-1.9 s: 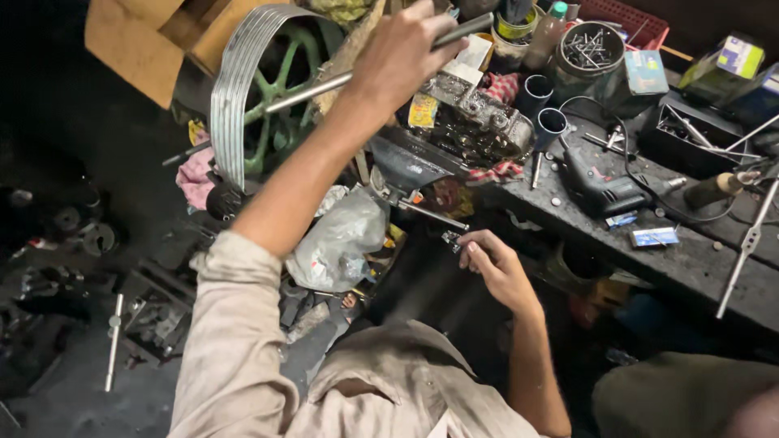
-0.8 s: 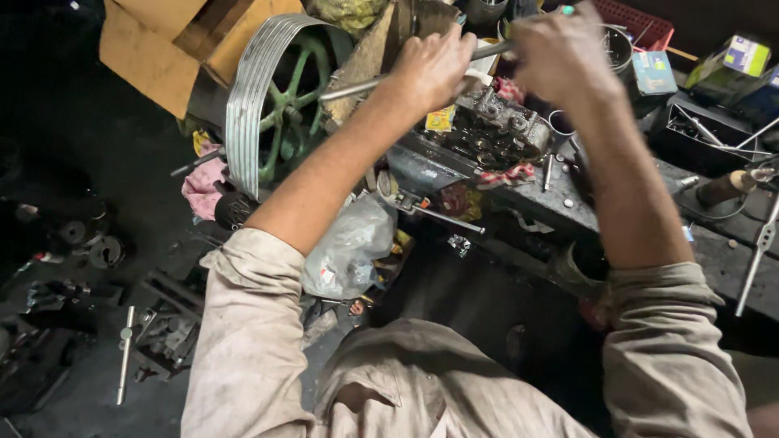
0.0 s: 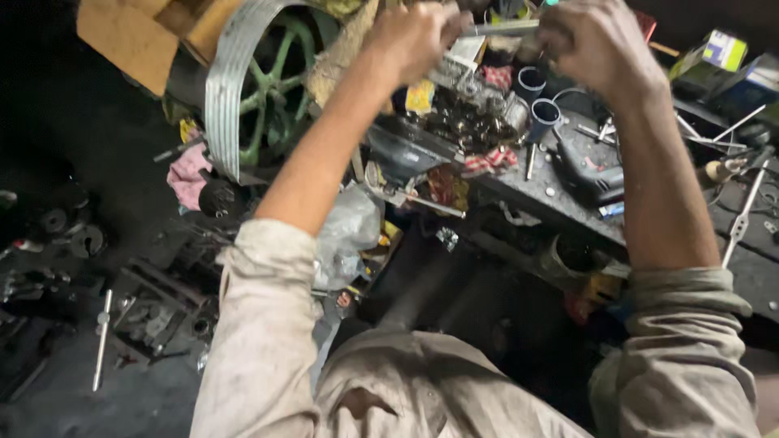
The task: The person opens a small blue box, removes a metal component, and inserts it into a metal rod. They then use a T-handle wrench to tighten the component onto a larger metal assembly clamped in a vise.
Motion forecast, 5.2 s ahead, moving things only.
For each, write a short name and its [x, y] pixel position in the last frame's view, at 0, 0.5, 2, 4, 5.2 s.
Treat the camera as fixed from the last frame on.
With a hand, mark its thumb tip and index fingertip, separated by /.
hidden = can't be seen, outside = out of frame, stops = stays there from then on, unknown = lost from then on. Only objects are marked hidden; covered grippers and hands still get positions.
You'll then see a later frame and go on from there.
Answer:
long steel T-handle wrench: [487, 29] [477, 32] [452, 67] [472, 15] [464, 37]
left hand: [469, 29]/[450, 24] [465, 16]/[450, 13] outside [447, 33]/[434, 9] [408, 61]/[433, 29]
right hand: [549, 35]/[541, 36] [531, 43]/[545, 29] [483, 123]/[498, 130] [544, 10]/outside [548, 36]/[541, 33]

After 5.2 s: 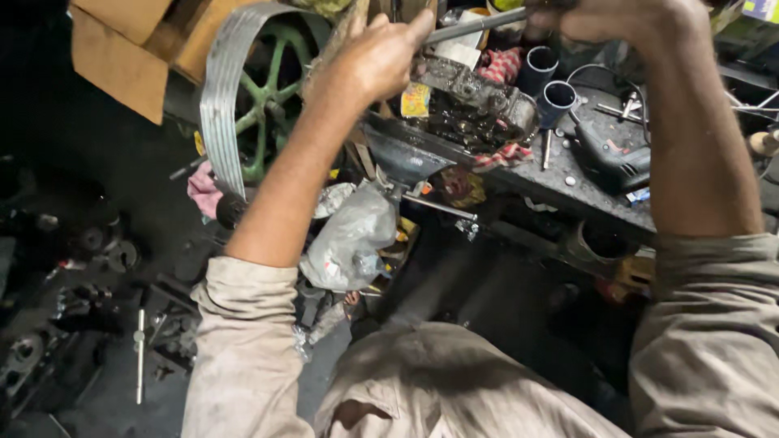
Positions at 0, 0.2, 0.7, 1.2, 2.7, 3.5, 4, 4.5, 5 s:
long steel T-handle wrench: [460, 29] [462, 27] [469, 28] [450, 32] hidden hidden [444, 35] [455, 41] [448, 40]
left hand: [400, 63]/[424, 26] [398, 69]/[414, 33] [435, 28]/[411, 28] outside/[393, 26] unknown
right hand: [554, 16]/[545, 14] [551, 15]/[545, 24] [514, 31]/[518, 12] [506, 33]/[537, 24] unknown

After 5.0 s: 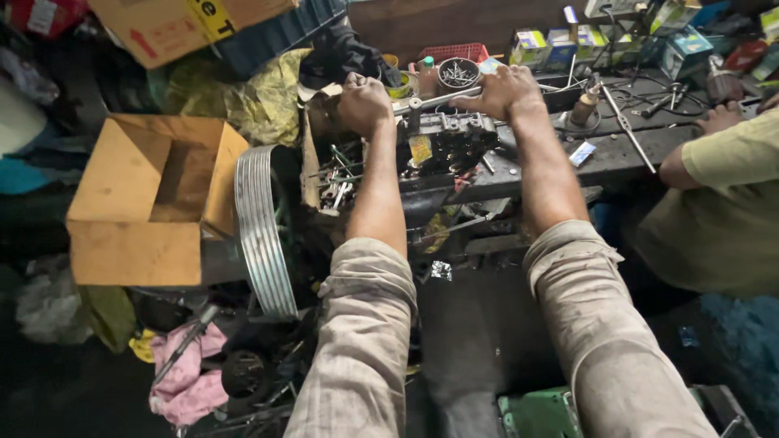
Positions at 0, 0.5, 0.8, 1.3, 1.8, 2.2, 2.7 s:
long steel T-handle wrench: [430, 100] [432, 102] [433, 103] [434, 105] [434, 106] [433, 109] [447, 112]
left hand: [360, 73]/[365, 80] [363, 60]/[368, 62] [365, 51]/[366, 56] [372, 59]/[377, 63] [374, 62]/[383, 62] [376, 50]/[380, 44] [424, 49]/[414, 53]
right hand: [434, 103]/[477, 88] [430, 108]/[486, 90] [429, 110]/[487, 97] [430, 110]/[497, 103] [432, 107]/[500, 118] [432, 112]/[502, 126] [452, 119]/[503, 123]

